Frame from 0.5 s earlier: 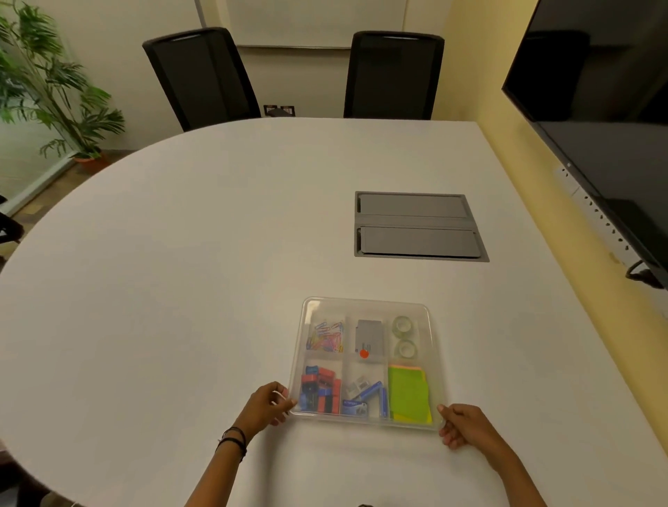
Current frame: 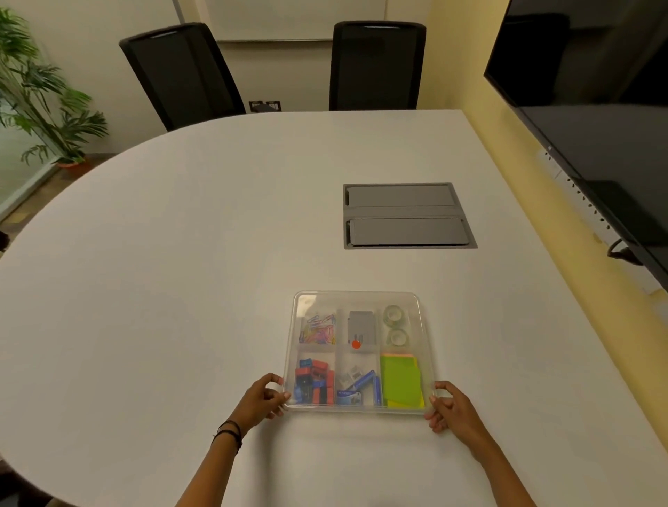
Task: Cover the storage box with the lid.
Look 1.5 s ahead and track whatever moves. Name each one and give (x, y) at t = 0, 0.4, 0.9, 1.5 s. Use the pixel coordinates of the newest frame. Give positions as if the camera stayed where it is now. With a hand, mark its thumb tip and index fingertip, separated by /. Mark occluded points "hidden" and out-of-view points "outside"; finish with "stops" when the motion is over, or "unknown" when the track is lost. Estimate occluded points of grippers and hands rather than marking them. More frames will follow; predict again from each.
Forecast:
clear plastic lid: (359, 349) (358, 350) (358, 355) (361, 363)
left hand: (288, 394)/(284, 390) (288, 395)/(284, 389) (288, 412)/(287, 399) (293, 409)/(289, 402)
right hand: (433, 399)/(431, 391) (433, 398)/(431, 390) (434, 402)/(432, 394) (433, 374)/(444, 355)

